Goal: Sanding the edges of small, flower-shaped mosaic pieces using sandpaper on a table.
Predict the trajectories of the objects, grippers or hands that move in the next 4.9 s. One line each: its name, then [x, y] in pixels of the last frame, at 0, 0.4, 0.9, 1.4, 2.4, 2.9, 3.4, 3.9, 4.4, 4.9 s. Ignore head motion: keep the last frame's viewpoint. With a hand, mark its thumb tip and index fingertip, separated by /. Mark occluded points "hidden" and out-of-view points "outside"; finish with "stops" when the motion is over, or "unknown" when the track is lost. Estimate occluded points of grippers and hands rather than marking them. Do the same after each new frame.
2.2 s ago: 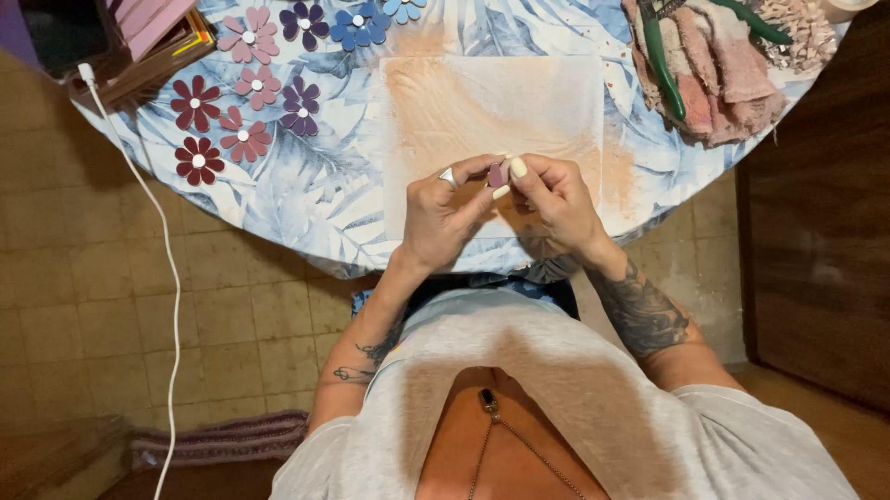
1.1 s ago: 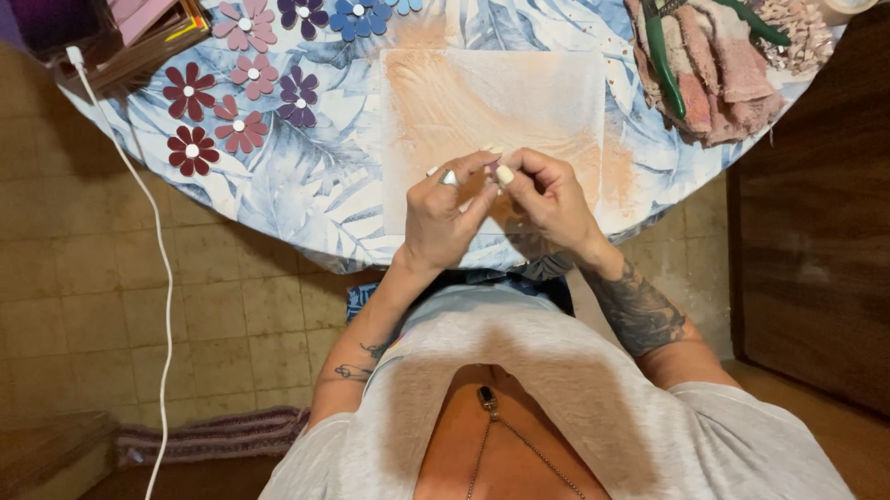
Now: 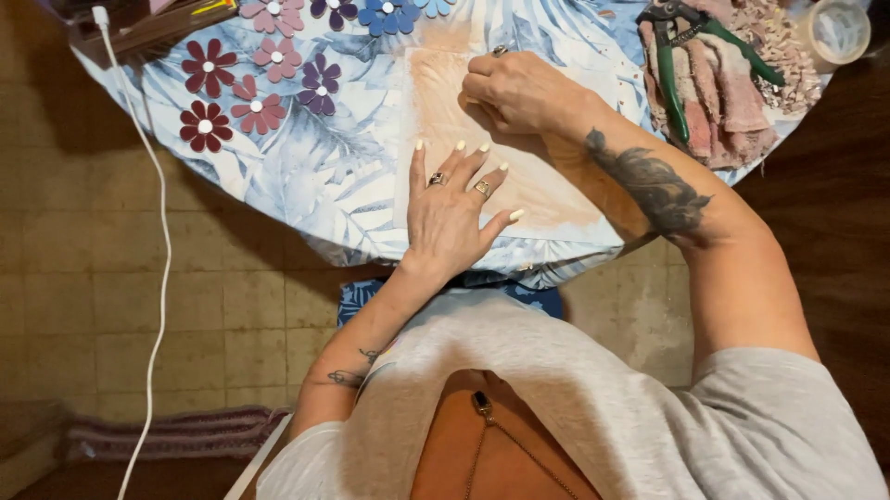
small mauve petal-shaped mosaic piece: hidden hidden hidden [520, 144] [510, 148] [518, 150] [517, 153] [516, 156] [515, 159] [516, 169]
left hand: [517, 211]/[502, 171] [519, 213]/[504, 172] [519, 214]/[504, 172] [507, 166]/[508, 128] [495, 165]/[503, 141] [504, 169]/[510, 157] [516, 193]/[510, 156] [524, 206]/[509, 154] [506, 172]/[515, 127] [511, 189]/[527, 130]
right hand: [469, 98]/[482, 98] [590, 116]/[588, 117] [532, 112]/[530, 104] [526, 136]/[531, 159] [521, 152]/[521, 164] [519, 135]/[528, 159] [537, 102]/[540, 113] [588, 133]/[579, 127] [522, 154]/[514, 174] [519, 163]/[512, 181]

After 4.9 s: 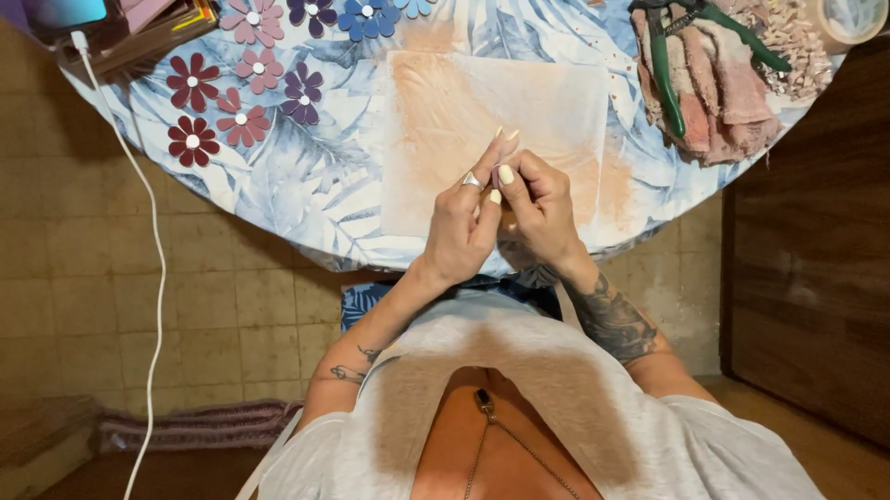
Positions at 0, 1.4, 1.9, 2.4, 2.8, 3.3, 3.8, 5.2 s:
small mauve petal-shaped mosaic piece: [496, 176] hidden [482, 159] [486, 167] [484, 173] hidden hidden [494, 165]
left hand: [492, 198]/[503, 139] [499, 218]/[495, 176] [471, 177]/[477, 138] [470, 174]/[487, 150] [477, 179]/[484, 161] [484, 197]/[490, 163] [491, 203]/[493, 170] [475, 170]/[501, 143]
right hand: [500, 170]/[495, 187] [567, 138]/[577, 130] [481, 157]/[482, 167] [493, 163]/[492, 181] [491, 168]/[490, 183] [539, 84]/[544, 106] [603, 126]/[564, 130] [500, 169]/[490, 183]

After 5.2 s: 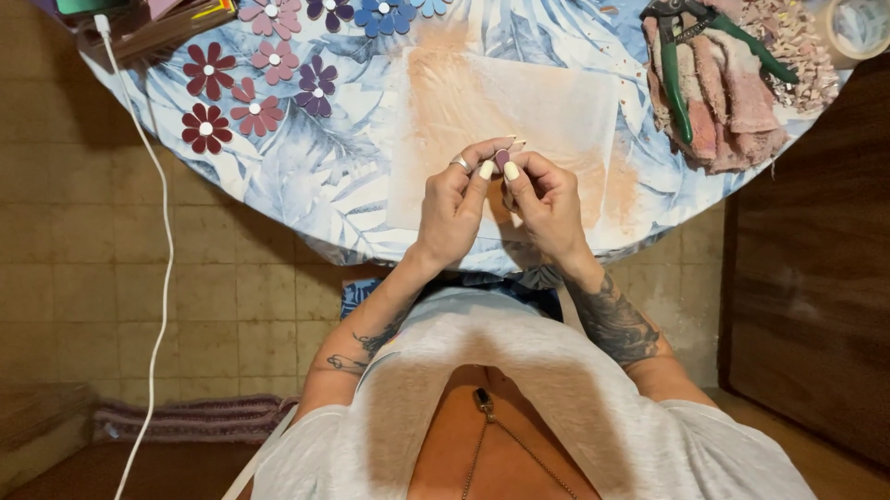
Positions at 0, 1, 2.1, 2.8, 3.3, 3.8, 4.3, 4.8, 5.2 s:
small mauve petal-shaped mosaic piece: [502, 160] hidden hidden [516, 166] [507, 171] [475, 168] [324, 138] [238, 74] [230, 83]
left hand: [483, 164]/[510, 137] [494, 200]/[501, 167] [501, 203]/[506, 169] [496, 147]/[518, 167] [490, 157]/[515, 161] [463, 179]/[473, 153] [315, 148]/[304, 134] [288, 159]/[272, 139] [291, 158]/[278, 136]
right hand: [507, 164]/[496, 177] [504, 59]/[522, 61] [582, 152]/[572, 158] [525, 166]/[512, 180] [515, 174]/[499, 188] [483, 159]/[478, 176] [331, 127]/[334, 117] [237, 71]/[237, 72] [235, 81]/[239, 83]

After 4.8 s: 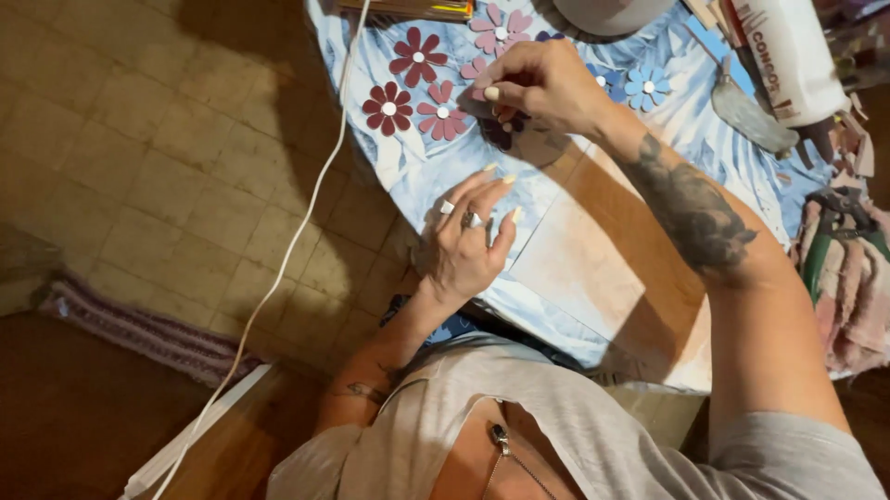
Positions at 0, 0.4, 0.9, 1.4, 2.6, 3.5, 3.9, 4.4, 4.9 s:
small mauve petal-shaped mosaic piece: [478, 94] [454, 92] [448, 89] hidden hidden hidden [705, 288] [710, 297] hidden
left hand: [510, 205]/[509, 183] [510, 204]/[511, 180] [506, 201]/[513, 183] [505, 203]/[512, 184] [508, 210]/[515, 191] [665, 265]/[673, 259] [707, 295]/[724, 281] [659, 319]/[678, 286] [641, 364]/[658, 326]
right hand: [481, 92]/[478, 92] [459, 92]/[461, 95] [453, 90]/[453, 87] [463, 82]/[444, 73] [442, 95]/[444, 77] [674, 256]/[697, 247] [709, 282]/[719, 275] [722, 288]/[711, 308] [684, 345]/[695, 354]

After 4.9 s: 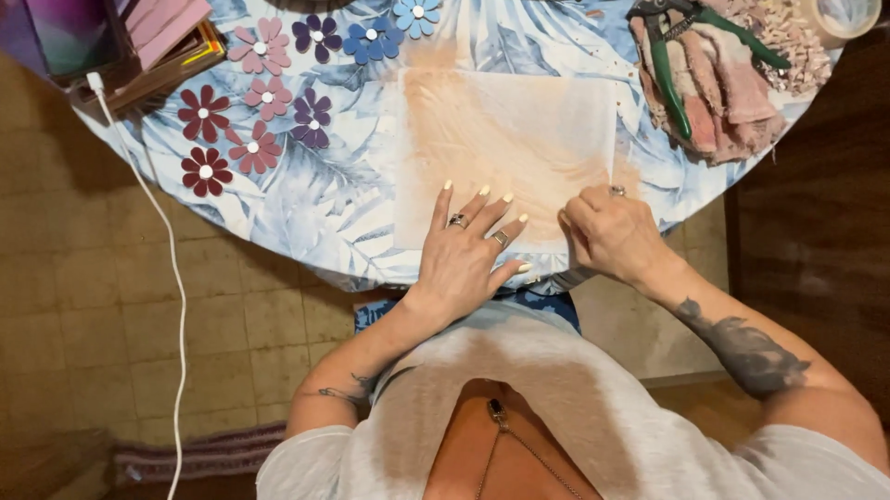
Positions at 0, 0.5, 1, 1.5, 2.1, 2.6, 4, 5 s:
left hand: [526, 264]/[523, 222] [521, 269]/[522, 220] [525, 276]/[523, 224] [527, 280]/[523, 224] [533, 284]/[523, 222] [530, 285]/[519, 223] [540, 234]/[549, 200] [506, 277]/[501, 228]
right hand: [569, 223]/[581, 225] [466, 105]/[473, 113] [463, 129]/[474, 127] [570, 217]/[581, 221] [562, 218]/[574, 218] [435, 117]/[446, 113] [541, 214]/[545, 232] [478, 143]/[480, 151]

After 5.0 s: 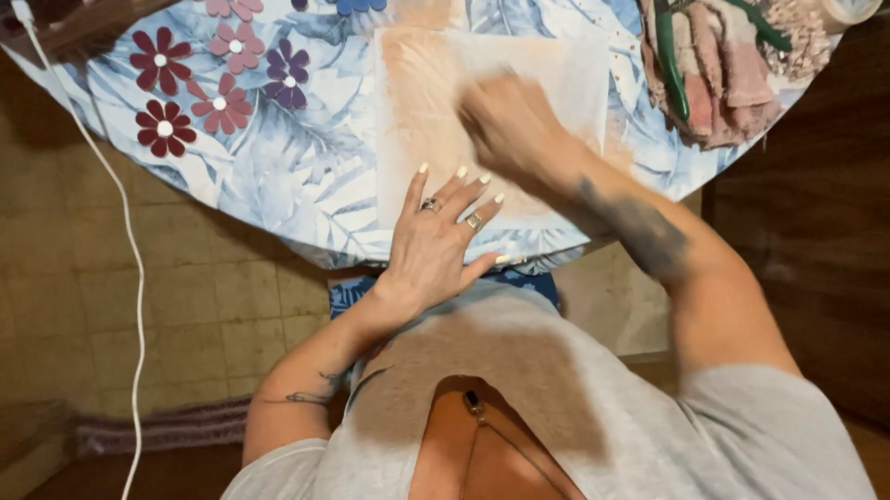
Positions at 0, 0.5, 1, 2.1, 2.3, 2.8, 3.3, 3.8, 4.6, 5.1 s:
left hand: [499, 256]/[497, 204] [499, 257]/[498, 203] [509, 224]/[512, 182] [542, 208]/[536, 176] [540, 200]/[533, 176] [518, 257]/[516, 211] [514, 265]/[511, 212] [512, 273]/[512, 213] [513, 274]/[517, 211] [517, 261]/[517, 210]
right hand: [476, 111]/[477, 120] [418, 59]/[430, 67] [582, 181]/[583, 191] [540, 183]/[544, 204] [534, 192]/[534, 215] [584, 214]/[593, 216] [425, 71]/[445, 83] [469, 111]/[481, 131] [421, 85]/[429, 85] [628, 197]/[631, 194]

